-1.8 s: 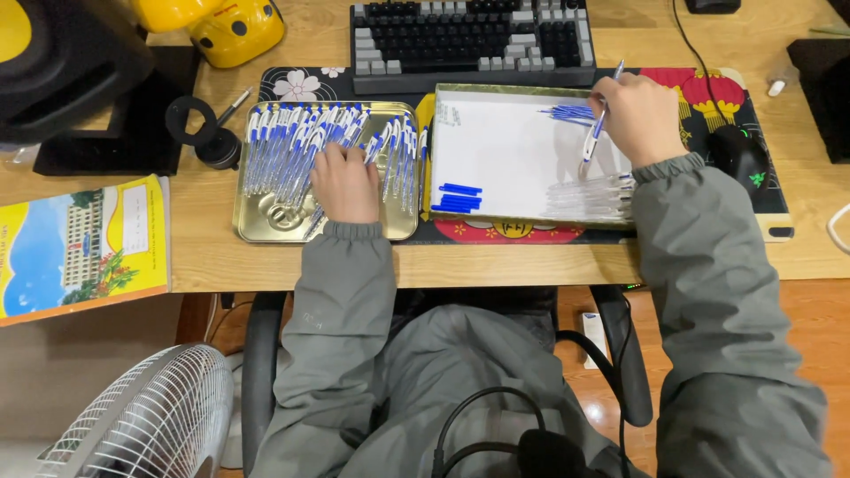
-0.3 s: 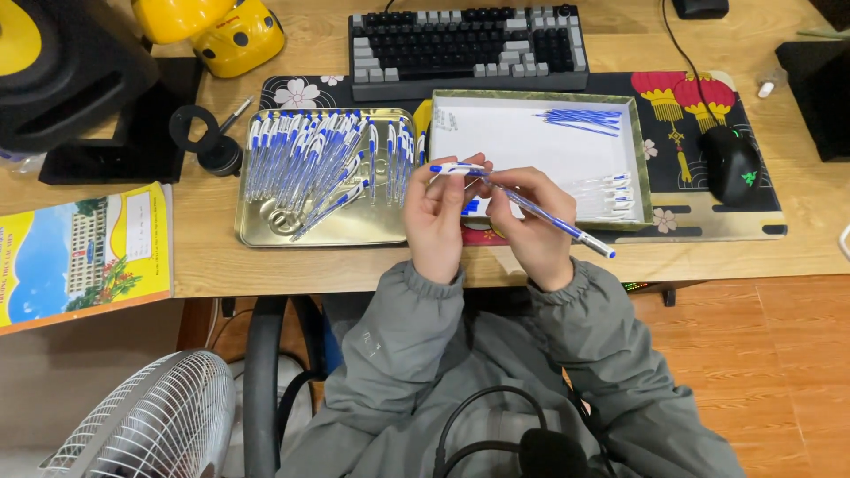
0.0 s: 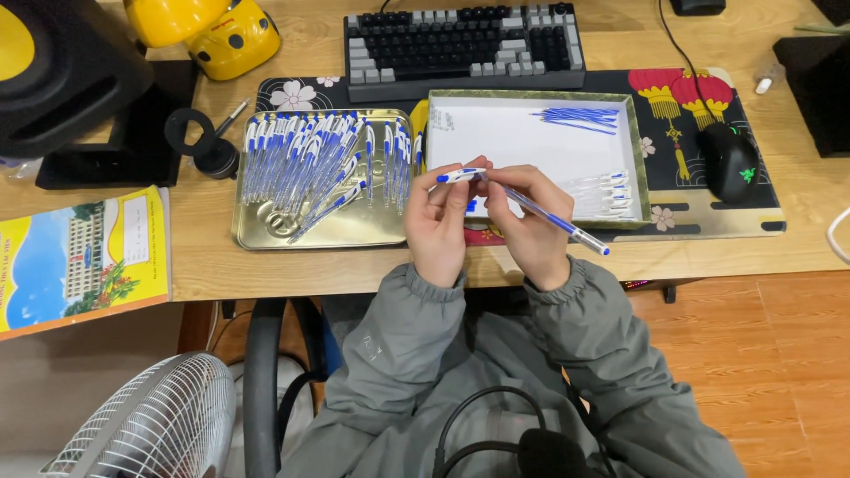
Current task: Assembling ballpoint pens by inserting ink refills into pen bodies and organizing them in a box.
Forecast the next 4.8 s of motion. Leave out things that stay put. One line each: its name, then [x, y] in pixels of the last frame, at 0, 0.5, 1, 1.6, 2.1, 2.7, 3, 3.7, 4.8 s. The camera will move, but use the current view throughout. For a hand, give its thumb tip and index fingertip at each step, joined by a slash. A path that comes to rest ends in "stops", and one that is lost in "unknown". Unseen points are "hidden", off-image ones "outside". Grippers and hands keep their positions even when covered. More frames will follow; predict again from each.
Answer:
blue and white ballpoint pen: [547, 218] [527, 231] [531, 204] [508, 170] [546, 126] [618, 191] [622, 194] [516, 122] [576, 127]
clear pen barrel with white clip: [467, 177] [464, 176] [441, 168] [450, 129] [491, 64] hidden hidden hidden hidden
blue ink refill: hidden hidden hidden hidden [456, 141] [449, 138] [450, 137] [441, 136] [559, 97]
blue pen plunger: hidden hidden [493, 153] [463, 186] stops
left hand: [462, 183]/[459, 166] [467, 183]/[465, 167] [438, 171]/[441, 157] [424, 166]/[417, 156] [452, 178]/[451, 165] [453, 172]/[451, 163] [454, 174]/[453, 164] [440, 175]/[442, 165] [384, 180]/[384, 171]
right hand: [492, 182]/[489, 175] [495, 183]/[486, 168] [489, 161]/[487, 152] [462, 139]/[448, 136] [490, 71]/[482, 64] [611, 172]/[601, 172] [614, 174]/[595, 165] [475, 97]/[475, 112] [561, 108]/[563, 106]

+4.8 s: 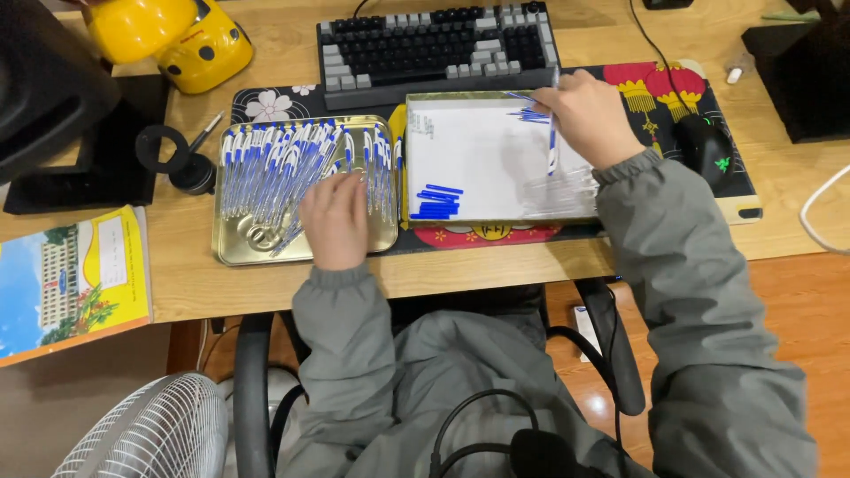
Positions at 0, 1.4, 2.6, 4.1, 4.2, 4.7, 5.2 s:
blue and white ballpoint pen: [552, 126] [553, 274] [509, 278] [452, 191] [455, 198] [479, 185] [572, 125]
clear pen barrel with white clip: hidden [444, 212] [446, 216] [368, 168] [371, 164] [428, 144] [502, 58]
left hand: [364, 189]/[362, 179] [427, 209]/[417, 199] [455, 219]/[445, 210] [350, 193]/[342, 181] [348, 194]/[344, 180] [420, 204]/[411, 177] [419, 203]/[420, 186]
right hand: [537, 108]/[539, 106] [522, 209]/[494, 191] [475, 233]/[466, 219] [435, 175]/[431, 169] [428, 175]/[422, 168] [425, 148]/[416, 146] [509, 55]/[498, 50]

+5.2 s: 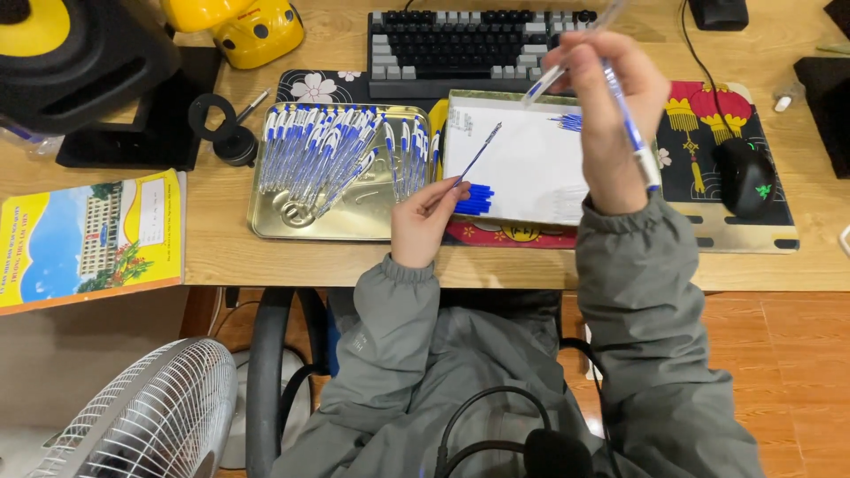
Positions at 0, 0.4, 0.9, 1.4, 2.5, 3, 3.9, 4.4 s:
blue and white ballpoint pen: [630, 126] [616, 184] [601, 198] [514, 124] [498, 198] [608, 131] [541, 259] [542, 266]
clear pen barrel with white clip: [345, 183] [345, 183] [345, 183] [345, 183] [345, 183] [399, 197] [502, 224] [465, 206]
blue ink refill: [479, 153] [479, 156] [489, 159] [451, 137] [454, 163] [588, 119] hidden hidden
left hand: [457, 194]/[459, 178] [458, 193]/[459, 177] [460, 194]/[463, 179] [432, 185]/[432, 171] [447, 189]/[444, 172] [370, 181]/[365, 169] [496, 232]/[503, 213] [463, 209]/[454, 195]
right hand: [576, 51]/[563, 46] [609, 163]/[599, 161] [558, 153]/[542, 140] [478, 101]/[486, 127] [457, 166]/[451, 152] [610, 121]/[606, 120] [502, 226]/[501, 216] [496, 230]/[499, 215]

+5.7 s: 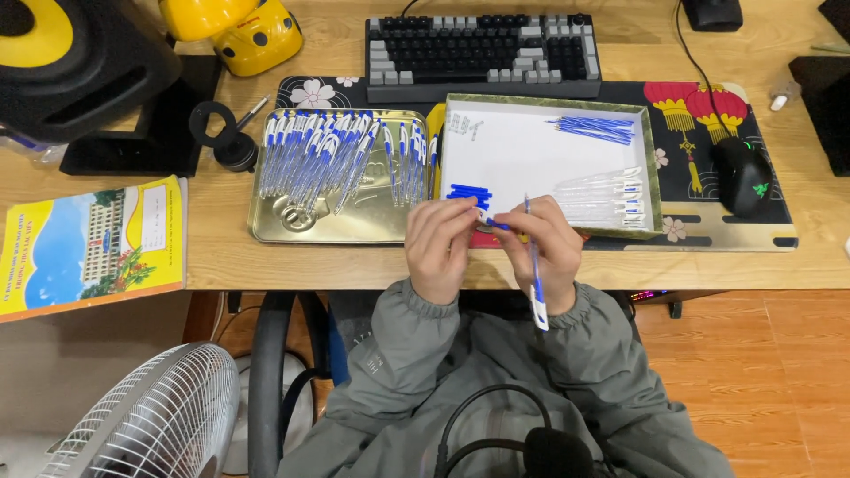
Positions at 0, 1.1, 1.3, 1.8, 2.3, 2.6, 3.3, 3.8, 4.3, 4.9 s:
blue and white ballpoint pen: [534, 266] [501, 191] [511, 190] [520, 228] [704, 139] [622, 202] [555, 182] [459, 130] [497, 193] [591, 135]
clear pen barrel with white clip: [481, 219] [422, 197] [416, 196] [460, 176] [644, 58] hidden hidden hidden hidden hidden
blue ink refill: hidden hidden hidden hidden [490, 162] [470, 157] [478, 168] [435, 150] [450, 156] [582, 122]
blue pen plunger: [499, 226] [482, 202] stops
left hand: [473, 215]/[479, 208] [425, 198]/[417, 190] [417, 202]/[397, 190] [413, 193]/[410, 181] [452, 205]/[462, 197] [439, 202]/[447, 193] [445, 203]/[449, 194] [401, 189]/[407, 181] [419, 192]/[424, 184] [394, 445]/[440, 433]
right hand: [496, 224]/[497, 218] [478, 185]/[472, 182] [485, 172]/[479, 174] [470, 179]/[467, 183] [653, 49]/[645, 59] [614, 180]/[602, 178] [510, 130]/[499, 137] [462, 136]/[459, 145] [448, 160]/[444, 160] [605, 106]/[610, 113]

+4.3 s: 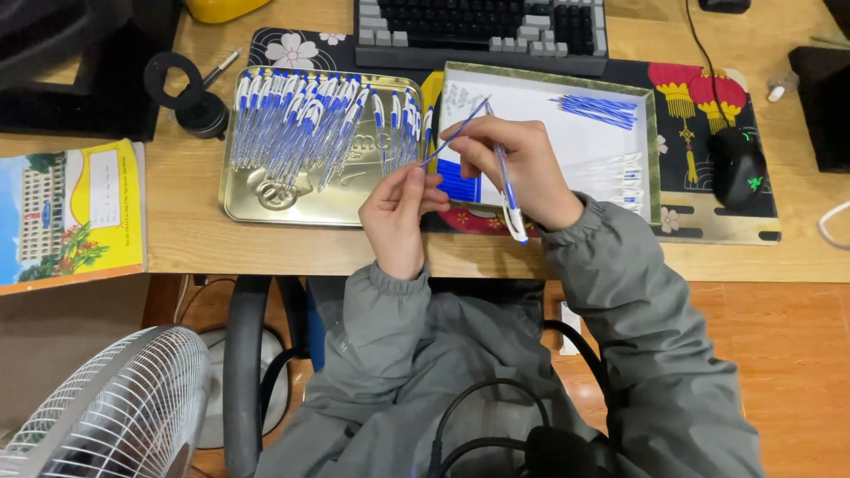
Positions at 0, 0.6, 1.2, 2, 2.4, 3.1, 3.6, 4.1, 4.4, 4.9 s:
blue and white ballpoint pen: [506, 179] [593, 115] [726, 409] [743, 451] [804, 371] [581, 267] [618, 240] [599, 265] [592, 259] [577, 226]
clear pen barrel with white clip: hidden hidden hidden hidden hidden [513, 204] [490, 205] [490, 213] [490, 212] [486, 191]
blue ink refill: [454, 134] [586, 101] hidden hidden hidden hidden hidden hidden hidden hidden
left hand: [417, 172]/[421, 164] outside/[453, 459] outside [374, 154]/[349, 122] [340, 145]/[333, 140] [498, 215]/[507, 193] [480, 206]/[469, 172] [499, 223]/[480, 197] [501, 222]/[483, 200] [493, 197]/[481, 178]
right hand: [455, 139]/[449, 139] [612, 84]/[615, 92] [684, 415]/[686, 415] outside [743, 316]/[713, 319] [549, 209]/[521, 168] [553, 206]/[550, 197] [521, 222]/[526, 218] [517, 217]/[523, 213] [514, 193]/[511, 191]

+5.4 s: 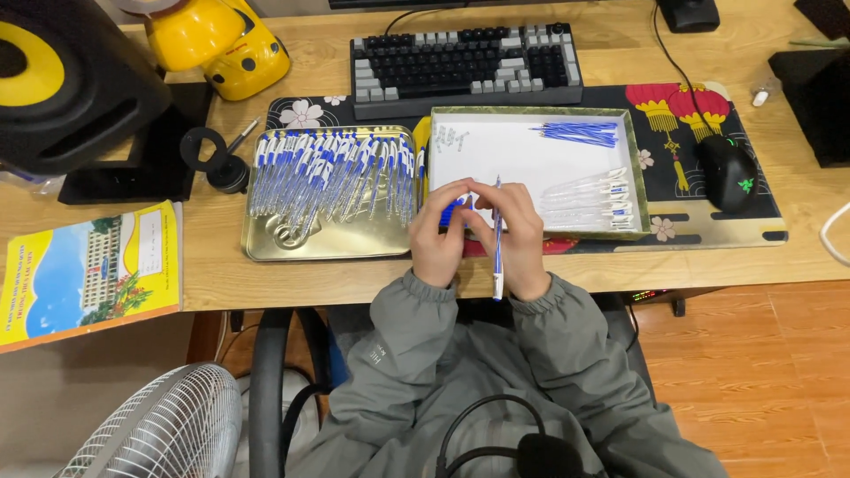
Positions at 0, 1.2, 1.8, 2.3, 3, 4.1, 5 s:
blue and white ballpoint pen: [498, 240] [515, 195] [498, 187] [487, 168] [496, 170] [618, 194] [543, 178]
clear pen barrel with white clip: [464, 202] [458, 146] [416, 138] [416, 124] [435, 123] hidden hidden
blue ink refill: hidden hidden hidden hidden hidden [471, 129] [489, 148]
blue pen plunger: hidden [484, 141] [469, 168] hidden hidden hidden hidden
left hand: [464, 201]/[468, 186] [451, 153]/[459, 139] [419, 142]/[417, 127] [409, 144]/[404, 124] [460, 159]/[464, 147] [462, 167]/[464, 158] [471, 175]/[472, 167]
right hand: [471, 204]/[473, 184] [492, 138]/[482, 132] [469, 172]/[467, 170] [443, 152]/[435, 158] [443, 139]/[443, 125] [615, 171]/[603, 173] [503, 129]/[498, 129]

